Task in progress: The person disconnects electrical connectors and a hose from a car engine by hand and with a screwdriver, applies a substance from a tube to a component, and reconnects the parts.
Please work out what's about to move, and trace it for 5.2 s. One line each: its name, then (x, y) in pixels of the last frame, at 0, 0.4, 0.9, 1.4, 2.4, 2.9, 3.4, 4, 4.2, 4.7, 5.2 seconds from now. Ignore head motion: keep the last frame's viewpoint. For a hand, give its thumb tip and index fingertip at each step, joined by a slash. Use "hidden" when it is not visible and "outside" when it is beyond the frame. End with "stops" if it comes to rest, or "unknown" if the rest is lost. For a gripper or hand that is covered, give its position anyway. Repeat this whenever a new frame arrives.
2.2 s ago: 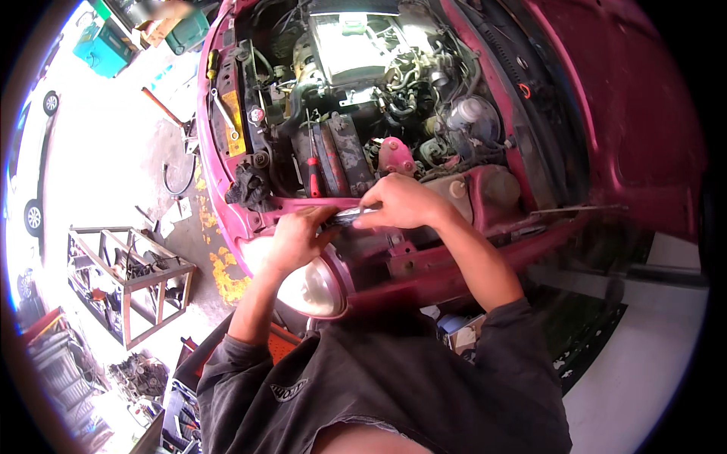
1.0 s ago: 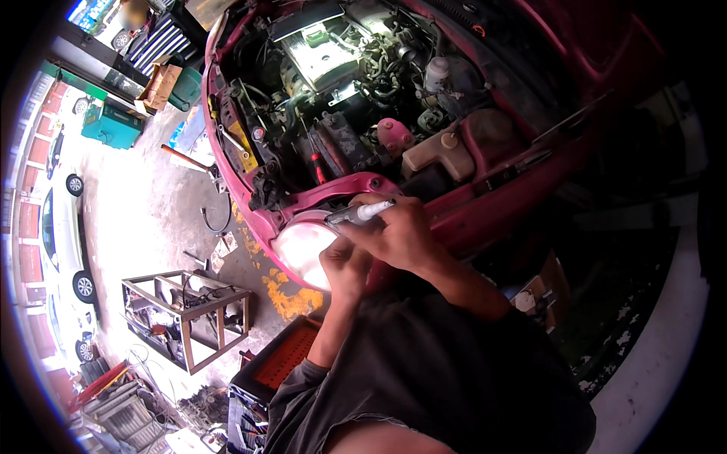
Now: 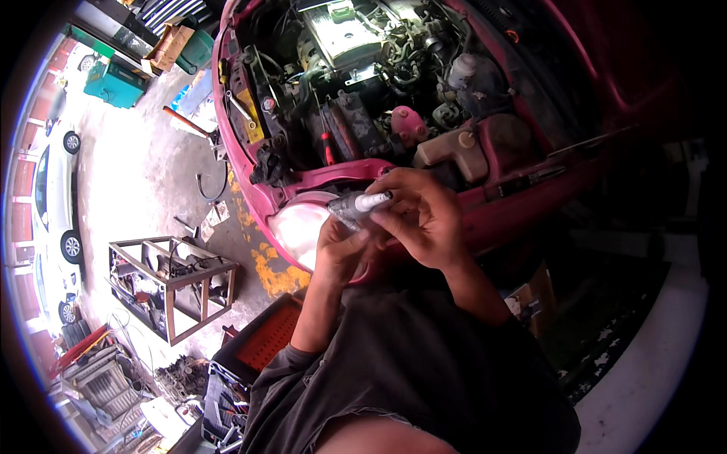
silver sealant tube with white nozzle: (353, 205) (355, 205) (359, 199) (251, 160) (252, 152) stops
short black rubber hose: (402, 82) (402, 82) (402, 82) (402, 82) (402, 82) (406, 88) (405, 88) (401, 89) (402, 94) (399, 99) (401, 94)
left hand: (367, 232)/(371, 204) (368, 229)/(366, 202) (368, 222)/(364, 195) (260, 175)/(256, 169) (248, 179)/(244, 185) (401, 102)/(403, 87) (404, 102)/(400, 93) (408, 108)/(408, 93) (409, 112)/(407, 104) (410, 114)/(404, 111) (409, 110)/(409, 98)
right hand: (379, 213)/(383, 175) (387, 202)/(391, 173) (393, 199)/(394, 179) (458, 130)/(441, 94) (417, 90)/(413, 80) (417, 85)/(419, 76) (421, 88)/(418, 78) (420, 84)/(409, 71) (407, 88)/(397, 76) (401, 92)/(394, 82) (397, 81)/(394, 84)

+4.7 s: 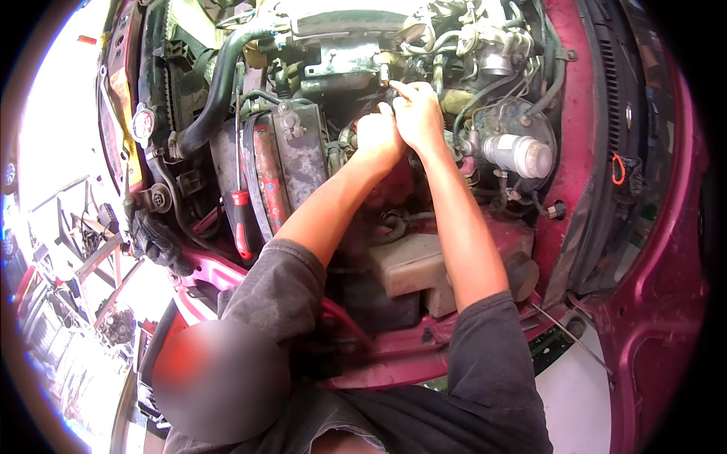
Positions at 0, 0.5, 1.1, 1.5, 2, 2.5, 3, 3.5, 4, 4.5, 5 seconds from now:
silver sealant tube with white nozzle: (127, 201) (127, 201) (127, 201) (127, 201) (127, 201) (127, 201) (127, 201) (127, 201) (143, 184) (127, 224) (125, 241)
short black rubber hose: (391, 103) (399, 101) (404, 99) (402, 102) (410, 99) (403, 99) (405, 99) (408, 100) stops
left hand: (396, 130)/(390, 119) (399, 127)/(408, 106) (402, 125)/(409, 102) (403, 124)/(401, 115) (407, 129)/(407, 111) (405, 132)/(401, 120) (417, 147)/(415, 134) (397, 172)/(398, 126) (142, 203)/(151, 216) (121, 241)/(132, 233) (117, 259)/(124, 241)
right hand: (400, 100)/(398, 77) (403, 80)/(395, 77) (416, 101)/(397, 71) (410, 94)/(389, 72) (412, 98)/(411, 70) (410, 78)/(406, 89) (414, 89)/(412, 96) (419, 27)/(398, 5) (138, 176)/(150, 150) (121, 217)/(137, 139) (157, 241)/(118, 217)

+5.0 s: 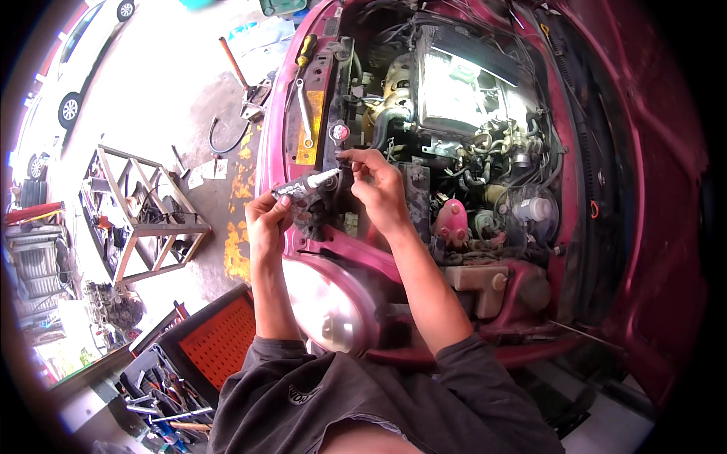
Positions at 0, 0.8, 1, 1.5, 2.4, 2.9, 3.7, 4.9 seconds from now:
silver sealant tube with white nozzle: (303, 187) (300, 174) (293, 174) stops
short black rubber hose: (474, 179) (474, 179) (474, 179) (471, 171) (457, 184) (455, 182) (458, 179) (469, 178)
left hand: (287, 196)/(296, 189) (284, 178)/(275, 184) (273, 177)/(256, 175) (460, 196)/(468, 173) (452, 201)/(447, 178) (456, 204)/(451, 204) (459, 206)/(451, 180) (265, 175)/(253, 189)
right hand: (357, 187)/(342, 161) (495, 176)/(493, 157) (502, 177)/(501, 161) (492, 170)/(485, 168) (471, 160)/(459, 167) (466, 163)/(457, 172) (470, 174)/(461, 162) (474, 201)/(471, 183)

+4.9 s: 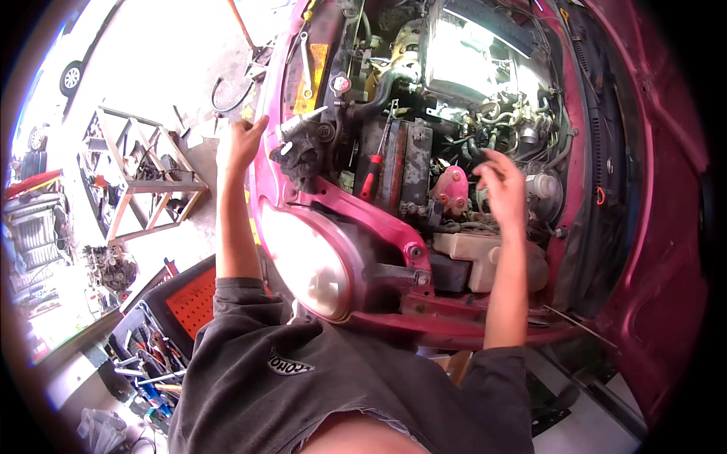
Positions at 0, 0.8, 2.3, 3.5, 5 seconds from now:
silver sealant tube with white nozzle: (296, 123) (313, 129) (291, 120) (305, 119) (305, 119)
left hand: (267, 120)/(254, 135) (295, 132)/(297, 128) (282, 113)/(277, 112) (474, 163)/(470, 159) (459, 172)/(455, 166)
right hand: (484, 168)/(482, 150) (363, 136)/(375, 112) (500, 164)/(495, 150) (491, 148)/(488, 142) (472, 153)/(468, 141)

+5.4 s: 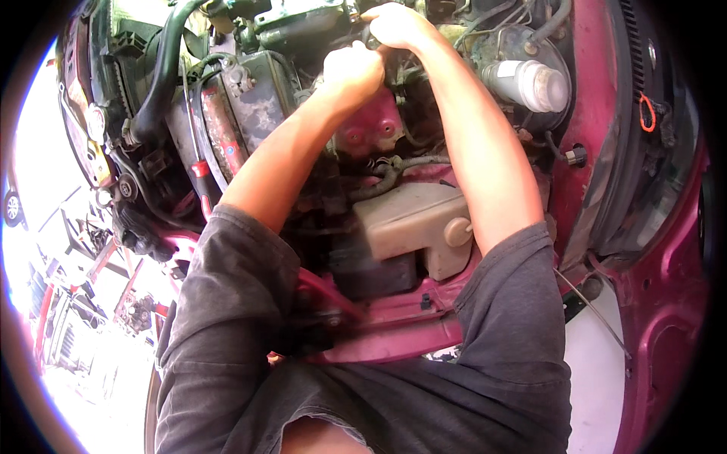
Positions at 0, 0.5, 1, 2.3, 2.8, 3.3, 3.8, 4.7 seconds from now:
left hand: (373, 65)/(366, 63) (388, 70)/(384, 62) (392, 83)/(387, 69) (398, 89)/(395, 73) (400, 89)/(391, 62) (402, 78)/(401, 52) (394, 86)/(396, 66) (390, 74)/(381, 58)
right hand: (371, 28)/(363, 16) (368, 37)/(371, 16) (398, 33)/(367, 17) (395, 30)/(367, 14) (412, 41)/(377, 13) (390, 15)/(388, 22) (398, 4)/(372, 4) (436, 15)/(405, 17)

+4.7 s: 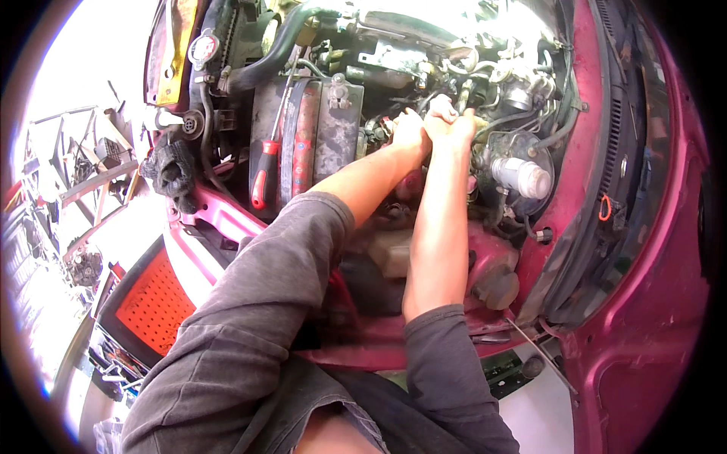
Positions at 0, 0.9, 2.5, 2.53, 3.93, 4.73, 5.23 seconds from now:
silver sealant tube with white nozzle: (162, 118) (162, 118) (180, 107) (178, 108) hidden hidden hidden
short black rubber hose: (421, 108) (412, 108) (443, 103) (443, 103) (443, 103) (437, 107) (437, 110)
left hand: (417, 140)/(414, 124) (416, 154)/(423, 133) (176, 88)/(164, 106) (176, 90)/(165, 108) (247, 83)/(241, 73) (422, 128)/(423, 101) (432, 139)/(428, 100)
right hand: (470, 106)/(452, 102) (426, 98)/(422, 95) (235, 139)/(234, 105) (235, 138)/(234, 104) (474, 161)/(472, 140) (477, 134)/(490, 122) (482, 134)/(490, 122)

